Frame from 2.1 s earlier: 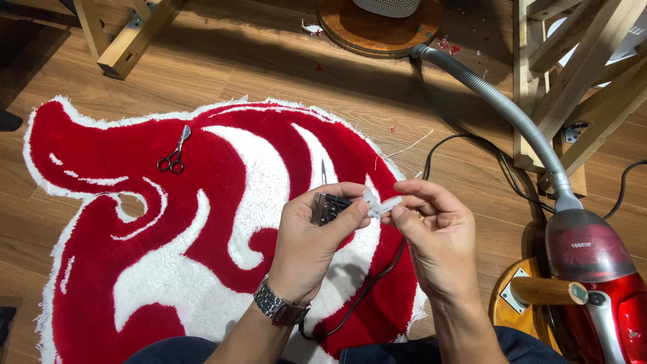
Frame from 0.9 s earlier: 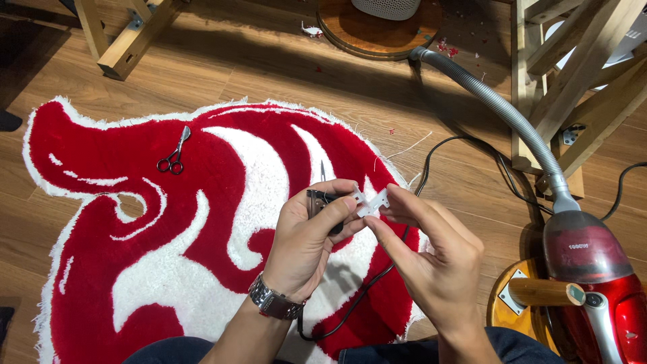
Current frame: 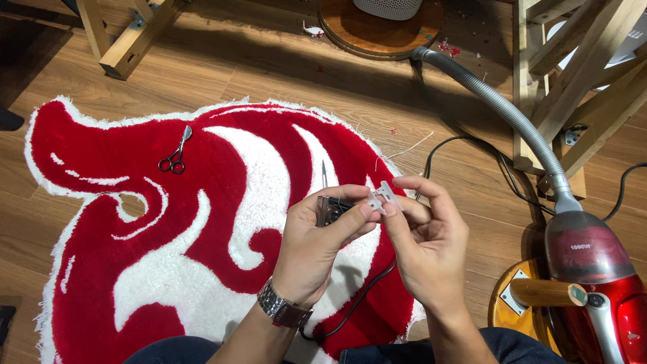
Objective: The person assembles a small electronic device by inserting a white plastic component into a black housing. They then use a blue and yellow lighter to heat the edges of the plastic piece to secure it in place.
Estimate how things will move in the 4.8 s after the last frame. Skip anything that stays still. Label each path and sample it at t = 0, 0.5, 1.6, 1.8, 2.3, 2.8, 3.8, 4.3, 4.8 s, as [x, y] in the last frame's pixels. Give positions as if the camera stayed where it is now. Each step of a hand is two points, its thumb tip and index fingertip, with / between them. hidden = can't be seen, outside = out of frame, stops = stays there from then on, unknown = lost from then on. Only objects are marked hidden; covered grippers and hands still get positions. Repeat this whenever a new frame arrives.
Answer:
white plastic blade guide: [375, 203] [373, 196] [367, 191] [366, 191] [367, 192] [371, 194] [368, 204] [370, 209] [368, 212]
white toothed ceramic blade: [388, 195] [378, 190] [371, 186] [370, 187] [371, 187] [375, 190] [371, 200] [374, 205] [372, 208]
left hand: [369, 207]/[369, 191] [367, 204]/[364, 189] [361, 200]/[358, 186] [361, 201]/[356, 183] [361, 201]/[359, 184] [366, 202]/[362, 186] [362, 201]/[363, 201] [366, 207]/[367, 198] [364, 207]/[365, 206]
right hand: [385, 206]/[396, 182] [393, 206]/[381, 188] [380, 203]/[371, 183] [380, 204]/[369, 183] [381, 204]/[372, 184] [375, 208]/[375, 187] [374, 210]/[370, 196] [377, 215]/[372, 203] [376, 216]/[373, 205]

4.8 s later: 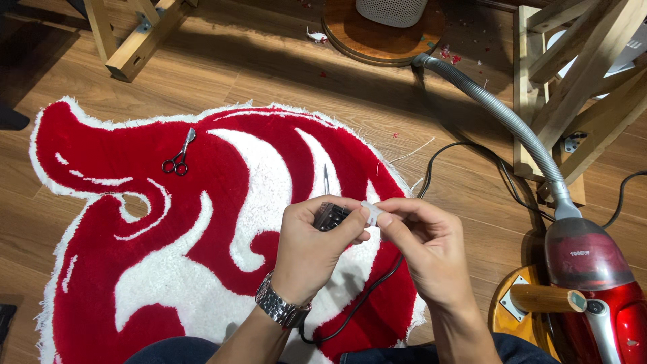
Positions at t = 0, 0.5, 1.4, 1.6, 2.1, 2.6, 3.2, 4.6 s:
black clipper blade housing: [331, 216] [338, 218] [338, 221] [344, 225] hidden hidden [352, 217] [371, 220]
white plastic blade guide: [371, 214] [374, 206] [385, 215] [392, 220] [398, 238] [398, 241] [404, 210] [379, 216]
white toothed ceramic blade: [375, 210] [377, 204] [387, 213] [393, 222] [399, 248] [400, 251] [405, 203] [379, 208]
left hand: [368, 209]/[369, 209] [376, 217]/[372, 202] [379, 222]/[380, 208] [385, 227]/[386, 216] [384, 246]/[389, 239] [382, 249]/[386, 245] [364, 228]/[375, 184] [383, 230]/[388, 211]
right hand: [379, 219]/[376, 208] [385, 215]/[381, 206] [388, 230]/[402, 203] [399, 234]/[415, 213] [412, 259]/[422, 251] [411, 261]/[422, 252] [416, 210]/[420, 203] [392, 222]/[394, 210]

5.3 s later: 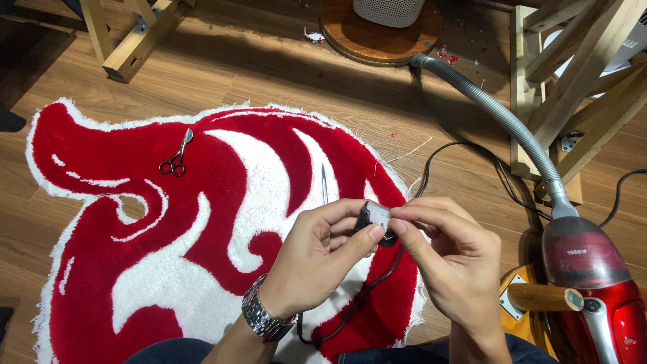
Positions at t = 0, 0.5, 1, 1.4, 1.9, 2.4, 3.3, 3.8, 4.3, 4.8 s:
black clipper blade housing: [371, 224] [369, 226] [374, 235] [378, 235] [367, 221] [367, 216] [360, 220] [353, 226] [347, 231] [356, 254]
white toothed ceramic blade: [379, 210] [377, 214] [380, 218] [383, 218] [386, 208] [388, 224] [382, 226] [390, 210] [398, 205] [396, 203]
left hand: [382, 231]/[390, 214] [383, 235]/[384, 215] [368, 217]/[377, 218] [375, 219]/[384, 219] [385, 233]/[388, 211] [378, 231]/[380, 207] [376, 228]/[378, 208] [377, 223]/[378, 202] [370, 217]/[375, 207] [371, 228]/[384, 228]
right hand: [394, 224]/[393, 214] [390, 228]/[389, 217] [388, 239]/[392, 208] [394, 231]/[397, 211] [395, 229]/[397, 208] [400, 227]/[401, 227] [388, 237]/[399, 228] [389, 233]/[393, 210] [402, 220]/[400, 206] [406, 219]/[404, 198]

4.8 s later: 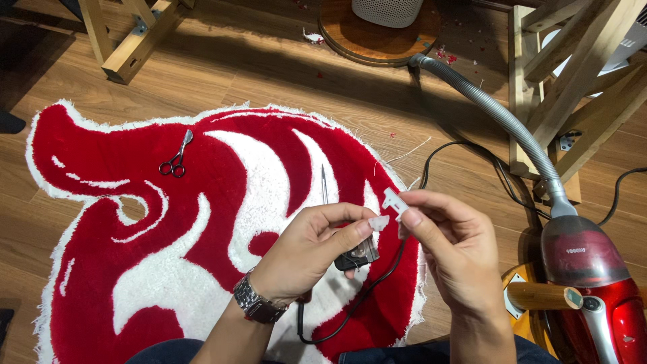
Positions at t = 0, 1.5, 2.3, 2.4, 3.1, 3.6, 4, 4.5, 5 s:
black clipper blade housing: [356, 253] [303, 225] [301, 225] [304, 226] [327, 231] [344, 235] [344, 240] [347, 245] [349, 247]
white plastic blade guide: [378, 222] [373, 209] [369, 212] [368, 212] [368, 214] [380, 221] [380, 223] [383, 229] [384, 230]
white toothed ceramic blade: [395, 202] [385, 203] [377, 205] [376, 206] [379, 207] [386, 213] [384, 216] [388, 220] [389, 222]
left hand: [371, 227]/[383, 227] [373, 218]/[370, 204] [371, 218]/[368, 206] [372, 219]/[366, 206] [371, 223]/[366, 206] [369, 220]/[375, 207] [371, 223]/[370, 216] [375, 228]/[374, 221] [374, 228]/[377, 225]
right hand: [406, 218]/[403, 197] [391, 218]/[380, 200] [380, 222]/[371, 199] [381, 222]/[370, 199] [381, 221]/[368, 202] [390, 227]/[376, 212] [391, 229]/[384, 210] [391, 229]/[385, 216] [388, 234]/[385, 213]

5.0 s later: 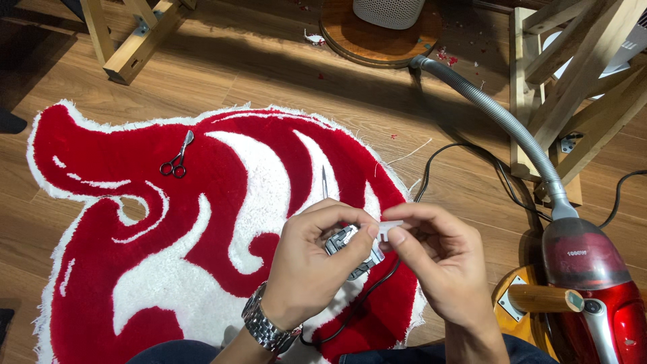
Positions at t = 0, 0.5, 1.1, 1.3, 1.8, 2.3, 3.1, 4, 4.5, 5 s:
black clipper blade housing: [351, 249] [348, 256] [360, 266] [362, 266] [359, 270] [360, 269] [362, 267] [361, 271] [365, 279] [368, 279]
white plastic blade guide: [386, 232] [383, 229] [393, 235] [392, 240] [391, 241] [399, 247] [406, 251] [402, 255] [408, 260] [411, 260]
white toothed ceramic blade: [391, 223] [387, 222] [399, 227] [399, 231] [397, 233] [405, 238] [405, 240] [402, 247] [413, 254] [416, 253]
left hand: [376, 230]/[379, 226] [370, 225]/[375, 225] [377, 233]/[387, 228] [380, 236]/[391, 230] [377, 233]/[386, 237] [386, 246]/[394, 239] [397, 254]/[401, 233] [390, 250]/[400, 242] [392, 255]/[404, 245] [401, 267]/[410, 242]
right hand: [390, 235]/[387, 214] [383, 246]/[388, 231] [396, 250]/[401, 237] [403, 257]/[405, 243] [395, 259]/[403, 247] [403, 265]/[406, 253] [424, 248]/[426, 234] [420, 256]/[426, 243] [422, 262]/[432, 247] [427, 262]/[434, 247]

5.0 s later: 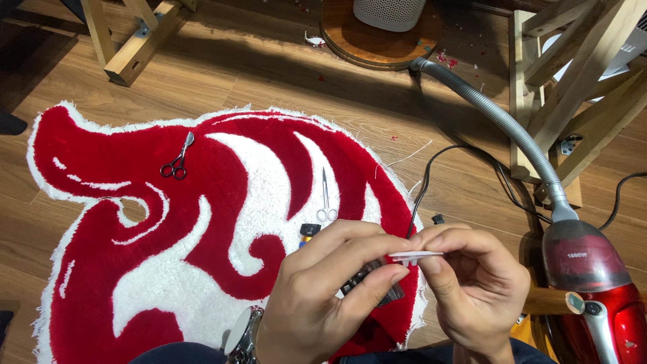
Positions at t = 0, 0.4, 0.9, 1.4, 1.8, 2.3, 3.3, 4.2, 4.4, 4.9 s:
white plastic blade guide: [410, 261] [408, 258] [406, 256] [413, 257] [410, 261] [409, 262] [402, 256] [417, 272] [417, 273] [425, 269]
white toothed ceramic blade: [416, 254] [409, 249] [411, 247] [416, 248] [415, 252] [414, 252] [404, 246] [418, 287] [418, 288] [424, 281]
left hand: [401, 268]/[410, 243] [394, 257]/[403, 247] [395, 255]/[401, 247] [396, 263]/[405, 245] [392, 259]/[398, 253] [395, 262]/[396, 252] [393, 253]/[393, 251] [395, 285]/[402, 290] [393, 291]/[399, 293] [401, 286]/[401, 279]
right hand: [426, 263]/[433, 248] [422, 257]/[426, 241] [420, 253]/[420, 238] [430, 254]/[434, 241] [426, 260]/[432, 246] [424, 258]/[429, 250] [412, 252]/[408, 246] [419, 292]/[441, 275] [421, 291]/[442, 278] [431, 289]/[456, 256]

